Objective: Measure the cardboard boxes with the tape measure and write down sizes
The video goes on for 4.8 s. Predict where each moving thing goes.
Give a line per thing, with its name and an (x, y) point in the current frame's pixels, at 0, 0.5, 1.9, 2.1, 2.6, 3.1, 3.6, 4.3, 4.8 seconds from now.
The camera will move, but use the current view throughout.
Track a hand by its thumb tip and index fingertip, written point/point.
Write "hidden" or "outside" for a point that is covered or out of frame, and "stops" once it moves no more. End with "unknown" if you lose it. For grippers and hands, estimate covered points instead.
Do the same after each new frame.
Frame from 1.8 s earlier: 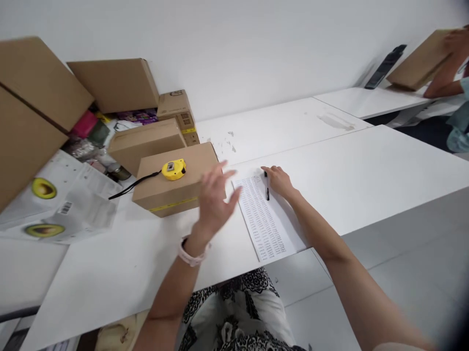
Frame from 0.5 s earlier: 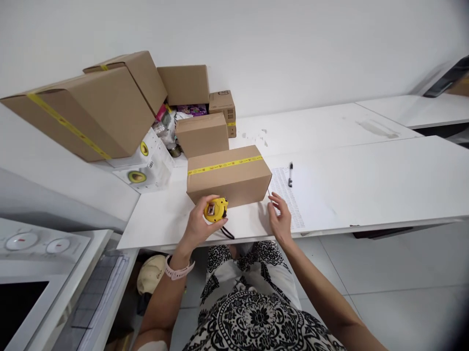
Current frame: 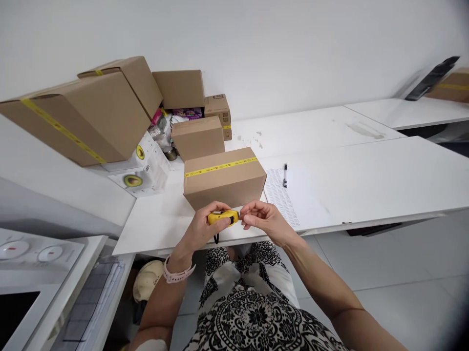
yellow tape measure: (223, 217) (226, 227) (186, 209) (181, 197) (180, 178) (180, 181) (177, 181) (179, 181) (174, 190)
left hand: (230, 218)/(230, 212) (237, 233)/(239, 221) (193, 209)/(196, 203) (191, 195)/(194, 196) (192, 173)/(191, 179) unknown
right hand: (240, 216)/(241, 213) (239, 227)/(243, 220) (270, 176)/(269, 175) (271, 165)/(271, 168) (258, 157)/(262, 160) stops

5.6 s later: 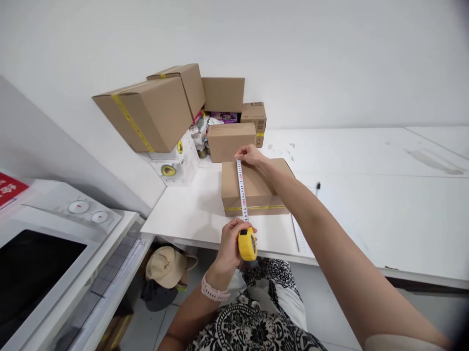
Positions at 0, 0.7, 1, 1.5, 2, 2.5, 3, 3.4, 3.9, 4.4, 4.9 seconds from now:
yellow tape measure: (248, 245) (250, 240) (247, 241) (241, 240) (241, 238) (238, 237) (217, 253) (212, 254) (222, 237) (215, 233) (213, 229)
left hand: (252, 224)/(243, 230) (252, 220)/(246, 227) (249, 219)/(243, 227) (245, 218)/(241, 223) (245, 215)/(238, 203) (245, 214)/(239, 200) (229, 231)/(234, 216) (230, 233)/(233, 233) (237, 222)/(238, 223) (232, 219)/(227, 216) (228, 213)/(220, 198)
right hand: (236, 158)/(241, 156) (237, 159)/(240, 160) (235, 159)/(241, 160) (236, 158)/(240, 158) (240, 159)/(241, 160) (243, 162)/(244, 162) (280, 161)/(280, 163) (308, 222)/(309, 217) (303, 207)/(305, 203) (300, 204)/(304, 201) (296, 202)/(301, 199)

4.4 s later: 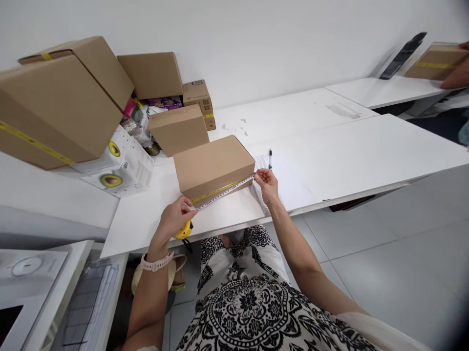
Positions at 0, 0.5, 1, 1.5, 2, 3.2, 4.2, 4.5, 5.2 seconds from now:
yellow tape measure: (184, 229) (181, 226) (166, 217) (172, 215) (171, 208) (171, 206) (180, 223) (179, 213) (186, 231)
left hand: (198, 209)/(193, 209) (192, 205)/(181, 193) (180, 198)/(174, 187) (184, 197)/(182, 190) (179, 193)/(182, 193) (178, 191)/(183, 193) (186, 205)/(186, 209) (181, 194)/(182, 198) (193, 207)/(195, 210)
right hand: (255, 175)/(258, 171) (251, 174)/(255, 170) (244, 180)/(246, 174) (247, 175)/(248, 170) (247, 173)/(247, 169) (247, 173)/(248, 168) (256, 169)/(254, 166) (250, 169)/(247, 166) (256, 171)/(253, 168)

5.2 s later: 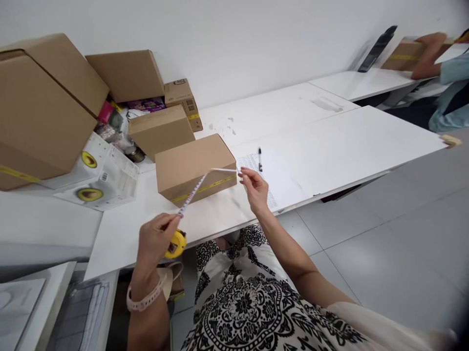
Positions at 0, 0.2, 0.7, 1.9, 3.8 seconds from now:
yellow tape measure: (174, 245) (214, 261) (260, 268) (269, 184) hidden
black pen: (260, 160) (260, 160) (260, 160) (272, 139) (275, 146)
left hand: (181, 217)/(184, 219) (227, 236)/(228, 243) (267, 244)/(274, 257) (272, 171)/(273, 163) unknown
right hand: (245, 173)/(241, 170) (266, 164)/(261, 161) (264, 194)/(255, 190) (274, 125)/(261, 136) (260, 153)/(264, 153)

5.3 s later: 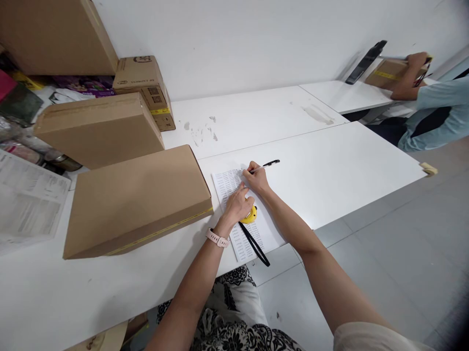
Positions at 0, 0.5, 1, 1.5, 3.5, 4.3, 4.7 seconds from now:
yellow tape measure: (248, 214) (249, 214) (249, 214) (248, 215) outside outside outside
black pen: (264, 166) (264, 165) (265, 165) (265, 165) (243, 192) stops
left hand: (250, 197)/(252, 193) (250, 197)/(251, 192) (250, 197)/(251, 191) (249, 197)/(250, 190) (201, 298)/(202, 263) outside/(182, 337) (3, 287)/outside
right hand: (246, 172)/(251, 174) (246, 172)/(252, 174) (246, 172)/(252, 174) (247, 172)/(253, 173) outside/(179, 346) outside (208, 173)/(213, 172)

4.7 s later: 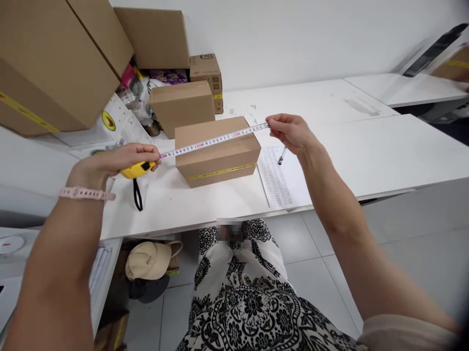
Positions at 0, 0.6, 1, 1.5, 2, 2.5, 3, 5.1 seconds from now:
yellow tape measure: (138, 169) (149, 150) (155, 148) (152, 150) (155, 149) (155, 150) (156, 150) (231, 201)
left hand: (164, 162)/(158, 168) (168, 139)/(167, 151) (173, 148)/(175, 153) (173, 147)/(172, 153) (175, 149)/(172, 153) (177, 149)/(170, 153) (177, 151)/(171, 155) (227, 182)/(235, 175)
right hand: (268, 123)/(271, 123) (252, 128)/(257, 129) (250, 131)/(258, 130) (247, 134)/(257, 132) stops

